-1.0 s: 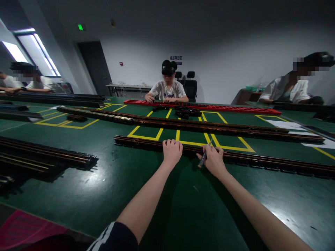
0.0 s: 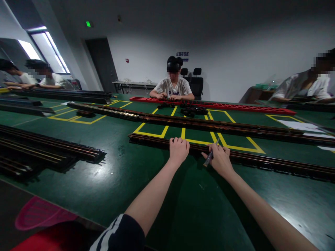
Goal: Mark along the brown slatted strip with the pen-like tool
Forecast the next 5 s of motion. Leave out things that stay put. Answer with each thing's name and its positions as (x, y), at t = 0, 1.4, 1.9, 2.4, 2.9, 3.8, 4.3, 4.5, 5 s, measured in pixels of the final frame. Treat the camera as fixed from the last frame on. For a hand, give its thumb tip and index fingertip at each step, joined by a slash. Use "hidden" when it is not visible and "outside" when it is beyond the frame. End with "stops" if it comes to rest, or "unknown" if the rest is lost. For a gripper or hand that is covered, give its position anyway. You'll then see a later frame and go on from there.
grey pen-like tool: (210, 157) (211, 157) (210, 159) (165, 129) (147, 124) (146, 128) stops
long brown slatted strip: (236, 158) (228, 155) (216, 151) (198, 148) (190, 147) stops
left hand: (188, 141)/(187, 144) (158, 136)/(161, 136) (131, 131)/(134, 137) stops
right hand: (204, 152)/(209, 152) (207, 153)/(208, 152) (204, 150)/(202, 144) (153, 124)/(153, 133) (137, 124)/(138, 130) (137, 131)/(137, 132) stops

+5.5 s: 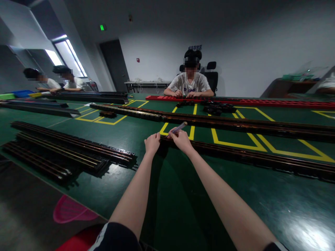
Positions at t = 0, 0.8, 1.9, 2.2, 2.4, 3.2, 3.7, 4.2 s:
grey pen-like tool: (178, 129) (186, 129) (189, 130) (189, 130) (189, 130) (190, 130) (192, 130) (198, 130)
left hand: (158, 135)/(161, 139) (154, 137)/(155, 133) (163, 134)/(163, 139) (162, 134)/(162, 141) (161, 134)/(162, 140) (159, 134)/(160, 138) (167, 136)/(168, 138) (173, 139)/(175, 144)
right hand: (169, 133)/(168, 134) (177, 134)/(175, 137) (180, 135)/(180, 136) (180, 134)/(180, 136) (180, 134)/(180, 136) (181, 134)/(180, 136) (183, 135)/(182, 138) (187, 135)/(187, 138)

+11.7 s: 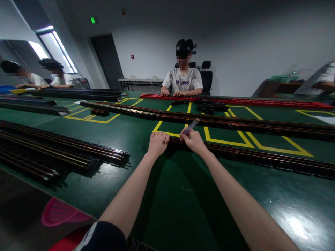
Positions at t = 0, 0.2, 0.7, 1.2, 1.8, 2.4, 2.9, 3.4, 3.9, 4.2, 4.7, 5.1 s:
grey pen-like tool: (190, 128) (190, 128) (191, 128) (193, 130) (204, 131) (204, 131) stops
left hand: (167, 136)/(168, 139) (167, 136)/(168, 139) (167, 138)/(168, 140) (168, 136)/(168, 138) (181, 143)/(179, 138) stops
right hand: (180, 134)/(180, 137) (180, 134)/(180, 137) (181, 134)/(181, 136) (182, 134)/(182, 136) (191, 136)/(192, 138) stops

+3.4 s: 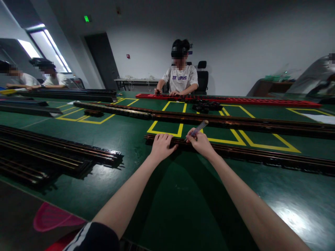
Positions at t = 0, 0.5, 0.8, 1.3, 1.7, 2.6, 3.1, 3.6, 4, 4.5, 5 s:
left hand: (177, 144)/(172, 139) (176, 144)/(172, 139) (175, 144)/(172, 139) (175, 143)/(173, 139) (175, 144)/(173, 138) (171, 143)/(173, 137) (168, 137)/(172, 136) (171, 142)/(170, 138) (171, 143)/(171, 139) (180, 144)/(179, 141) (180, 144)/(179, 142)

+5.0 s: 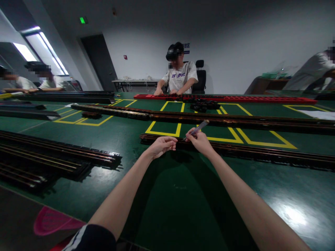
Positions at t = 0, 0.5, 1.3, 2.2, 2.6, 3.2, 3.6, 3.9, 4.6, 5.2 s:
grey pen-like tool: (198, 129) (198, 129) (198, 129) (198, 129) (198, 129) (198, 129) (200, 129) (206, 130) (204, 131) (211, 131)
left hand: (177, 143)/(177, 142) (177, 146)/(178, 143) (177, 146)/(179, 145) (170, 137)/(171, 140) (175, 144)/(174, 137) (174, 143)/(174, 138) (175, 144)/(175, 138) (178, 145)/(176, 136) (181, 143)/(180, 139) (182, 143)/(181, 139)
right hand: (185, 134)/(187, 136) (186, 134)/(187, 136) (186, 134)/(187, 136) (185, 134)/(186, 136) (186, 134)/(187, 136) (185, 134)/(187, 136) (187, 134)/(188, 137) (191, 135)/(193, 138) (193, 136)/(194, 138) (198, 136)/(200, 138)

